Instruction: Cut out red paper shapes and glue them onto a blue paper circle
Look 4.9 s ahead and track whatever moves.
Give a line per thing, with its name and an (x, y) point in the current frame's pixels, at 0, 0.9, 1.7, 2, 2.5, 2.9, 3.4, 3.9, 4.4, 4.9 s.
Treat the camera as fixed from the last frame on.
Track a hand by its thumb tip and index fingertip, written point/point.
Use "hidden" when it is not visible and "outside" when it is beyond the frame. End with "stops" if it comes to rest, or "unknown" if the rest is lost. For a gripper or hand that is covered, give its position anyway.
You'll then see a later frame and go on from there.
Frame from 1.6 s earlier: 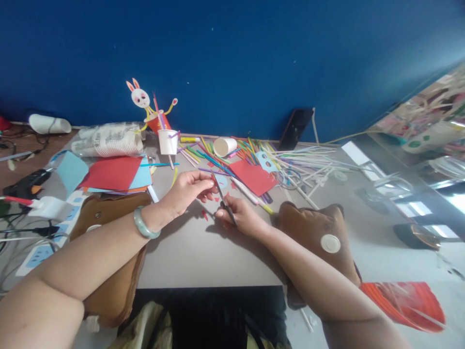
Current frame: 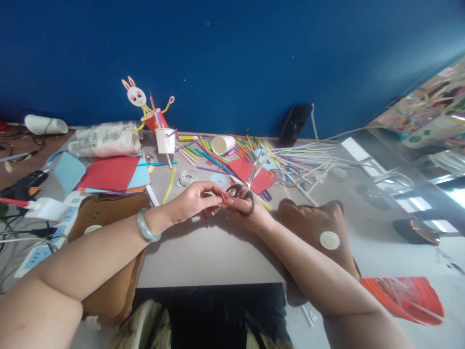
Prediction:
black-handled scissors: hidden (224, 201) (222, 201) (223, 200) (223, 201) (231, 190) (239, 206) (239, 218) (240, 223) (240, 223)
small red paper cutout: (224, 199) (213, 185) (212, 184) (212, 183) (212, 183) (201, 170) (199, 168) (209, 182) hidden hidden
left hand: (226, 199)/(225, 199) (211, 183)/(210, 185) (210, 182)/(210, 184) (209, 182)/(210, 184) (212, 182)/(211, 184) (201, 170)/(200, 172) (198, 168)/(197, 169) (209, 182)/(208, 182) (199, 180)/(198, 180) (195, 173)/(196, 173)

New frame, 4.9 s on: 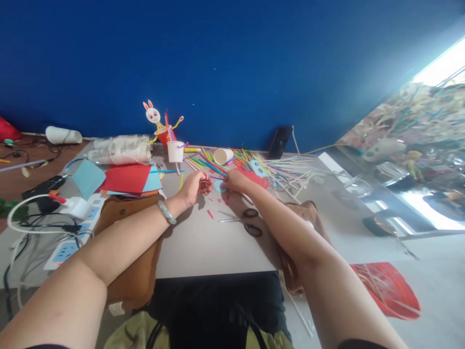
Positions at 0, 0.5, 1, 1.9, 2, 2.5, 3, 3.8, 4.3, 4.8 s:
light blue paper circle: (219, 185) (226, 174) (221, 184) (222, 174) (221, 175) (217, 179) (220, 196) stops
left hand: (206, 177)/(206, 178) (212, 182)/(212, 182) (220, 196)/(219, 197) (220, 187)/(220, 184) (220, 181)/(219, 180) (219, 176)/(212, 178) (222, 191)/(217, 193) (222, 194)/(219, 196) (223, 192)/(217, 193) (222, 190)/(217, 191)
right hand: (223, 185)/(225, 186) (230, 166)/(231, 168) (227, 183)/(220, 183) (224, 179)/(229, 182) (223, 180)/(228, 183) (228, 173)/(234, 176) (229, 184)/(225, 184) (226, 190)/(222, 191) (221, 186)/(222, 185) (220, 186)/(222, 187)

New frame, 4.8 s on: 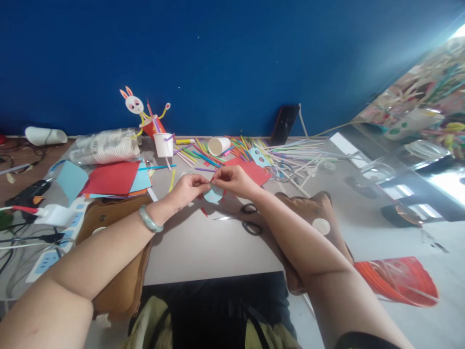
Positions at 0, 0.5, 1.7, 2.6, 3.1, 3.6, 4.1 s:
small red paper cutout: (211, 182) (211, 183) (211, 179) (203, 171) (200, 168) (203, 172) (212, 181)
light blue paper circle: (214, 194) (213, 196) (213, 193) (209, 182) (205, 178) (208, 182) (214, 194)
left hand: (214, 186)/(210, 187) (213, 190)/(210, 187) (216, 185)/(209, 186) (205, 174)/(202, 176) (202, 170)/(199, 171) (207, 176)/(203, 177) (214, 186)/(211, 187)
right hand: (212, 182)/(214, 183) (210, 184)/(213, 187) (213, 181)/(215, 182) (284, 133)/(277, 151) (259, 187)/(262, 188) (266, 185)/(262, 183) (242, 186)/(239, 181)

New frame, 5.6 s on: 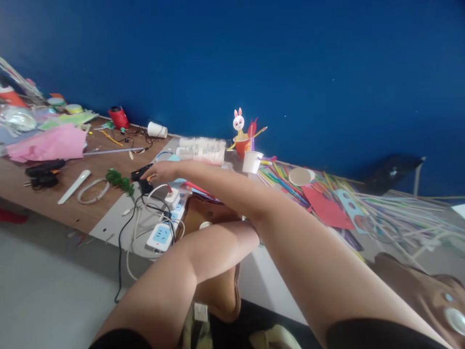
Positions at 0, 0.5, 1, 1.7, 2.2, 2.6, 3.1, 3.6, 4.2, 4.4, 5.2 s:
small red paper cutout: hidden hidden hidden (307, 209) (321, 217) (321, 225) (325, 233) hidden hidden hidden hidden
light blue paper circle: hidden hidden (298, 224) (308, 221) (321, 230) (318, 238) (318, 245) (317, 242) (311, 238) (311, 237) (319, 240)
black hot glue gun: (142, 174) (142, 177) (233, 9) hidden (421, 228) (393, 232) (381, 230) (367, 225) (355, 222) (363, 224) (374, 227)
right hand: (154, 183)/(145, 183) (141, 185)/(143, 179) (227, 41)/(227, 27) outside (359, 229)/(352, 225) (344, 237)/(342, 233) (340, 236)/(338, 228) (330, 232)/(333, 229) (325, 232)/(326, 225) (329, 230)/(331, 228) (335, 234)/(336, 228)

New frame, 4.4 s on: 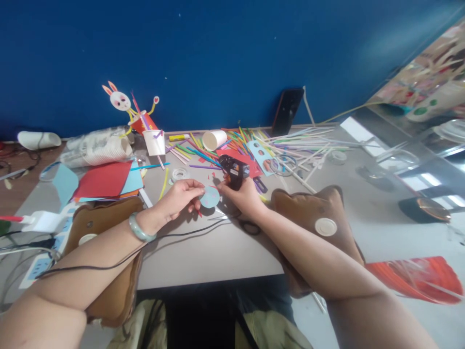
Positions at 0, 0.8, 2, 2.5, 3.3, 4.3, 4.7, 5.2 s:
light blue paper circle: (210, 198) (211, 199) (213, 199) (213, 199) (203, 181) stops
black hot glue gun: (234, 171) (235, 171) (236, 171) (235, 171) (240, 176) (230, 189) stops
left hand: (207, 190)/(204, 190) (210, 192)/(205, 194) (210, 193)/(207, 195) (211, 193)/(206, 195) (194, 187)/(200, 184) stops
right hand: (218, 186)/(224, 183) (216, 189)/(223, 182) (218, 187)/(224, 182) (218, 186)/(225, 182) (233, 192)/(234, 200) (227, 205)/(216, 193) stops

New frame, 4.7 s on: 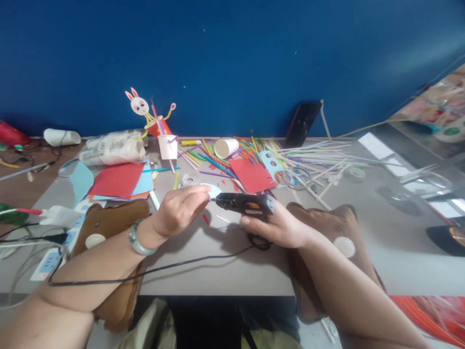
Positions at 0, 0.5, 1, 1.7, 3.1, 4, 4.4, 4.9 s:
light blue paper circle: (212, 191) (212, 192) (214, 193) (212, 191) (200, 169) (205, 173) (207, 178) (208, 179)
black hot glue gun: (246, 204) (245, 203) (257, 197) (268, 174) hidden (245, 188) (250, 197) (250, 197)
left hand: (207, 200)/(213, 197) (207, 199)/(212, 198) (206, 197)/(211, 196) (203, 191)/(206, 194) (202, 170)/(189, 173) (203, 172)/(193, 175) (205, 175)/(195, 176) (207, 178)/(197, 179)
right hand: (239, 220)/(226, 202) (239, 220)/(226, 203) (244, 215)/(245, 214) (250, 187)/(255, 186) unknown

